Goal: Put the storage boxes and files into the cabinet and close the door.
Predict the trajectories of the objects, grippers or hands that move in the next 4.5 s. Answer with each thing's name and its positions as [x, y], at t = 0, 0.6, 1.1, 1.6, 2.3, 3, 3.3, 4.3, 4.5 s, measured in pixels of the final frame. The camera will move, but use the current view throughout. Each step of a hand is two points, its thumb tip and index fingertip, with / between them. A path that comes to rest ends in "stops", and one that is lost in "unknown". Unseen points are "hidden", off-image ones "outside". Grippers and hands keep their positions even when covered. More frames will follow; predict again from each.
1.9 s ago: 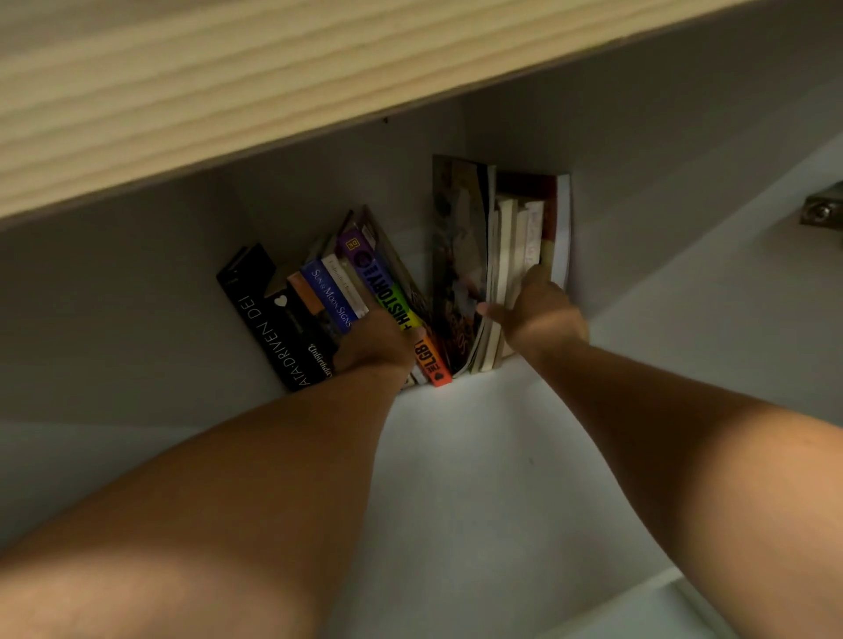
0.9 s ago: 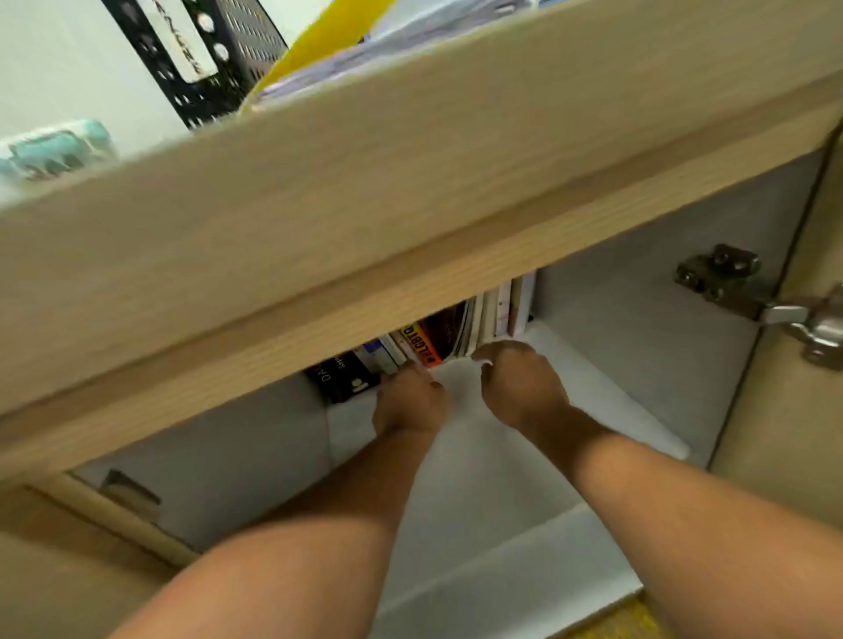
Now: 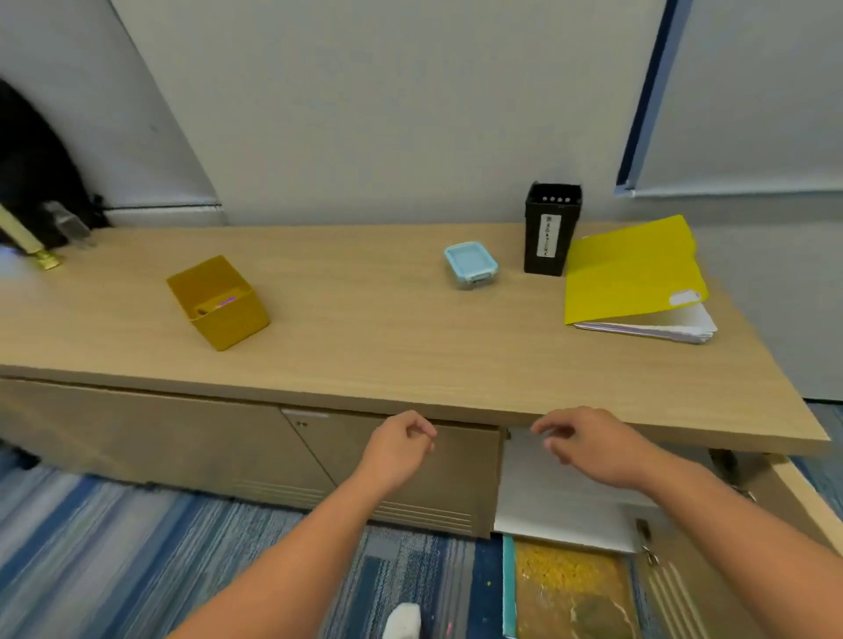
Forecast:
yellow plastic bin labelled Waste Basket: [219, 303] [219, 303] [254, 299] [411, 343] [450, 343] [434, 308] stops
small container with light blue lid: [470, 264] [470, 264] [470, 264] [470, 264] [470, 264] [472, 262] [465, 273] [447, 260] [443, 245]
left hand: [421, 439]/[435, 438] [176, 324]/[171, 317] [224, 303]/[227, 292] [366, 343]/[392, 315] [396, 328]/[405, 318] [487, 256]/[460, 242] [478, 261]/[448, 255] [438, 239]/[431, 247] [431, 227]/[427, 233]
right hand: [548, 442]/[529, 434] [338, 369]/[351, 350] [325, 355]/[346, 342] [438, 313]/[451, 311] [489, 359]/[507, 328] [518, 355]/[525, 333] [519, 358]/[524, 334] [520, 213]/[541, 183] [530, 214]/[535, 212]

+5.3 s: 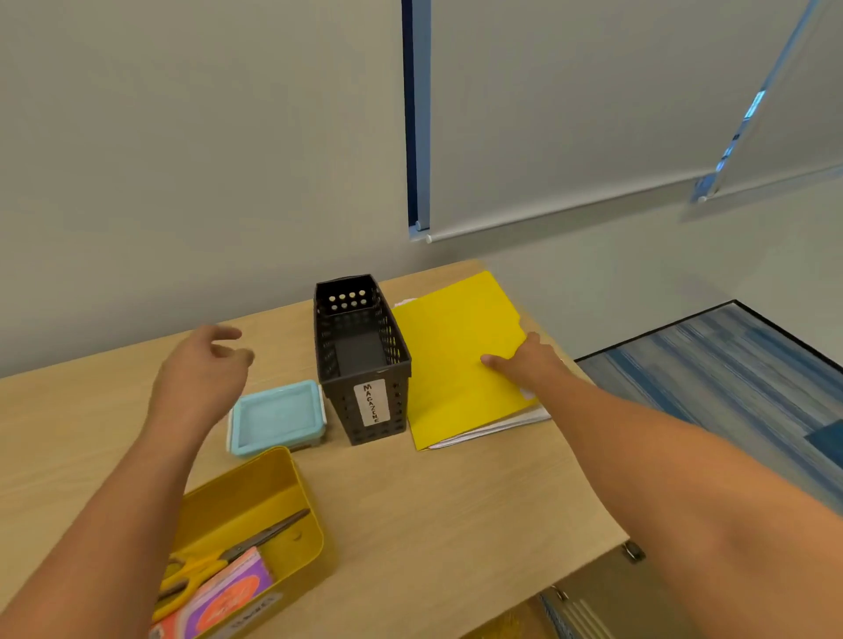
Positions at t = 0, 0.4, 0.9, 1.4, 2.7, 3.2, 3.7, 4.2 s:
yellow plastic bin labelled Waste Basket: [237, 547] [237, 547] [237, 547] [237, 547] [237, 547] [237, 547] [210, 574] [207, 577]
small container with light blue lid: [278, 419] [278, 419] [278, 419] [278, 419] [278, 419] [278, 419] [278, 419] [250, 415]
black perforated magazine holder: [361, 358] [361, 358] [361, 358] [361, 358] [361, 358] [371, 386] [372, 368] [372, 368]
yellow folder with papers: [468, 358] [471, 370] [519, 428] [582, 364] [383, 271] [384, 288] stops
left hand: [246, 349]/[240, 333] [479, 407]/[492, 390] [486, 425]/[446, 411] [525, 380]/[510, 336] [360, 320]/[379, 284] [308, 342]/[308, 334] [220, 474]/[219, 481] [137, 523]/[164, 492]
right hand: [478, 359]/[528, 343] [495, 395]/[545, 377] [545, 447]/[601, 404] [627, 379]/[600, 373] [361, 350]/[376, 334] [377, 293]/[422, 274] [253, 416]/[222, 393] [243, 453]/[269, 382]

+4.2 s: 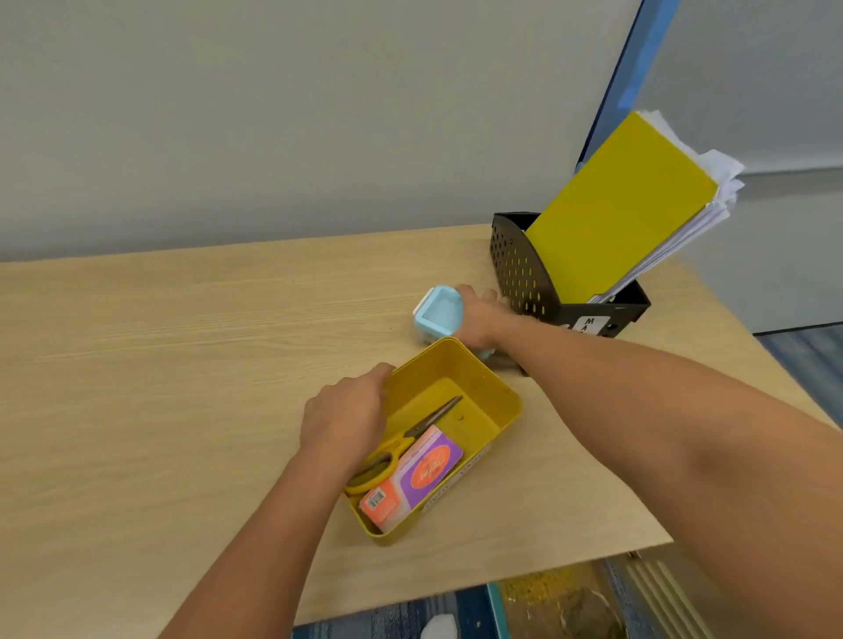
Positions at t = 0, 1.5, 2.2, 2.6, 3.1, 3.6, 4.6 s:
yellow plastic bin labelled Waste Basket: [428, 439] [394, 393] stops
small container with light blue lid: [445, 316] [551, 416] [665, 531] outside outside outside [563, 543]
black perforated magazine holder: [560, 292] [565, 321] [706, 454] outside outside outside [632, 580]
yellow folder with papers: [627, 211] [627, 211] [814, 350] outside outside outside [705, 571]
left hand: [379, 381]/[391, 363] [522, 414]/[495, 379] [630, 534]/[596, 486] outside outside outside [540, 528]/[549, 523]
right hand: [438, 348]/[457, 291] [641, 314]/[636, 325] outside outside outside outside [700, 601]/[705, 617]

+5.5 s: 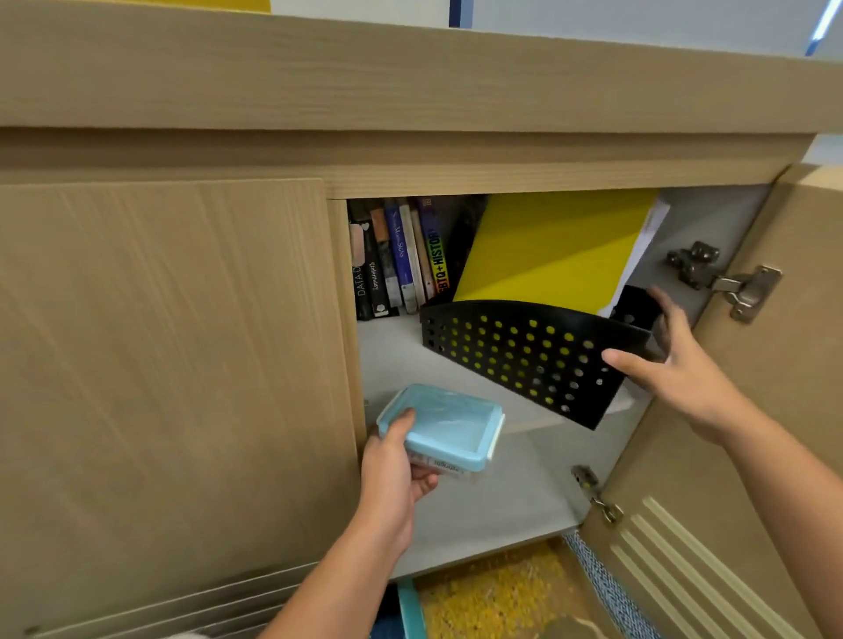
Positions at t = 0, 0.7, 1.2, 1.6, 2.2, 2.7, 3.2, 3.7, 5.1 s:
yellow plastic bin labelled Waste Basket: [198, 5] [198, 5] [198, 5] [198, 5] [198, 5] [198, 5] [198, 5] [198, 5] outside
small container with light blue lid: [441, 430] [450, 423] [444, 422] [445, 422] [533, 375] [564, 351] [559, 342] stops
black perforated magazine holder: [540, 356] [476, 304] [471, 302] [470, 294] stops
yellow folder with papers: [556, 257] [481, 241] [472, 236] [481, 238] stops
left hand: [414, 413]/[418, 418] [426, 406]/[415, 402] [420, 409]/[411, 406] [424, 406]/[422, 413] [523, 406]/[502, 398] [446, 465]/[464, 420] [456, 469]/[466, 416] [454, 470]/[464, 422] outside
right hand: [604, 352]/[643, 286] [523, 325]/[569, 303] [498, 324]/[522, 301] [507, 395]/[501, 369] [564, 390]/[570, 371] [544, 400]/[557, 372] [553, 387]/[561, 345] [537, 384]/[545, 328] outside

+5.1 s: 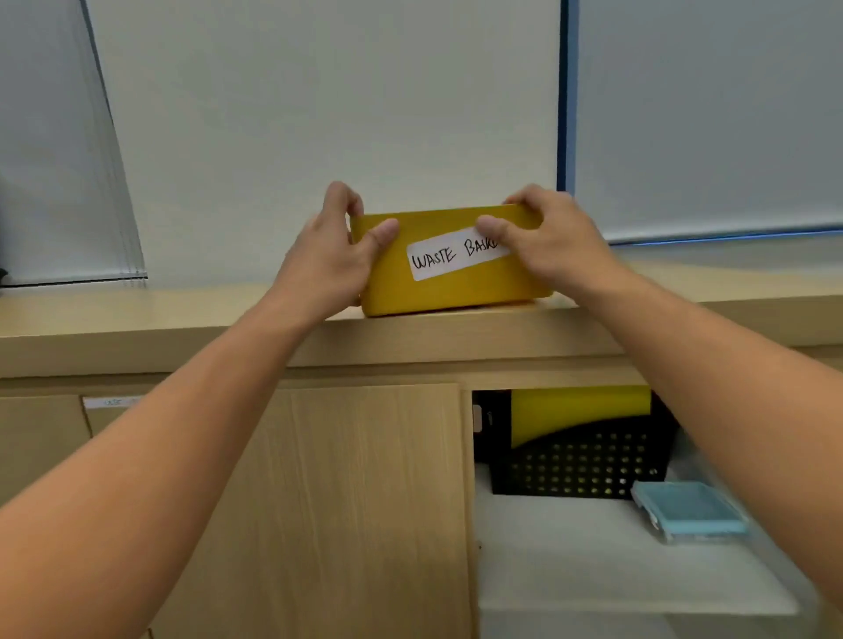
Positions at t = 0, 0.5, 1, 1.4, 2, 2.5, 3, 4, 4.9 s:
yellow plastic bin labelled Waste Basket: [453, 260] [800, 300] [718, 529] [600, 543] [582, 514] [579, 514] [586, 506] stops
wooden cabinet door: outside outside outside outside outside outside outside outside [776, 570]
left hand: [389, 215]/[359, 217] [668, 263]/[629, 231] [647, 567]/[635, 553] [555, 545]/[534, 563] [542, 510]/[523, 532] [545, 508]/[529, 528] [775, 594]/[793, 575] unknown
right hand: [477, 217]/[494, 212] outside [762, 564]/[788, 546] [626, 563]/[659, 569] [603, 523]/[640, 531] [604, 532]/[630, 524] outside/[823, 533] unknown

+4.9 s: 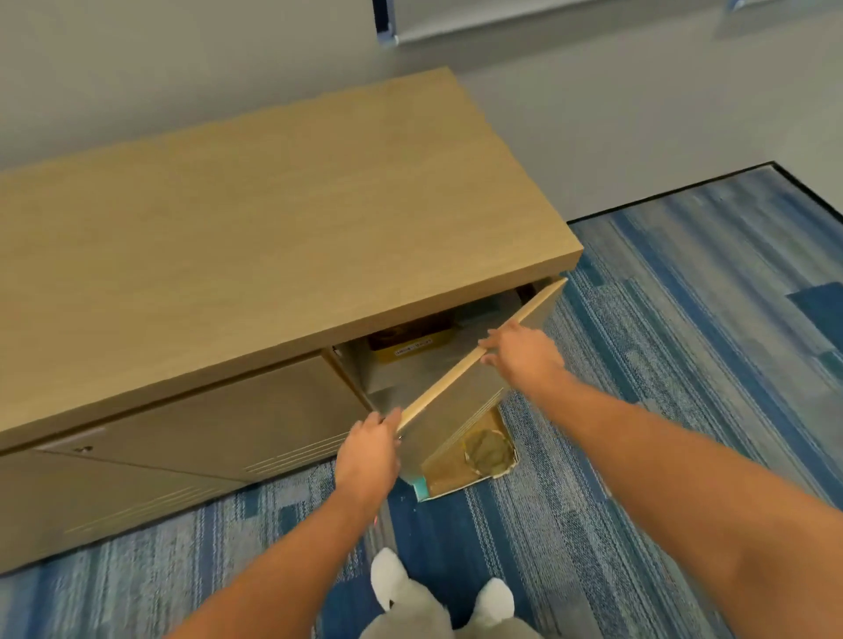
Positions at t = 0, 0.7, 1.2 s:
wooden cabinet door: [472, 389] [467, 360] [464, 348]
left hand: [396, 434]/[398, 404] [396, 385]/[352, 304] [376, 362]/[351, 296]
right hand: [483, 357]/[480, 342] [451, 361]/[427, 274] [453, 353]/[431, 281]

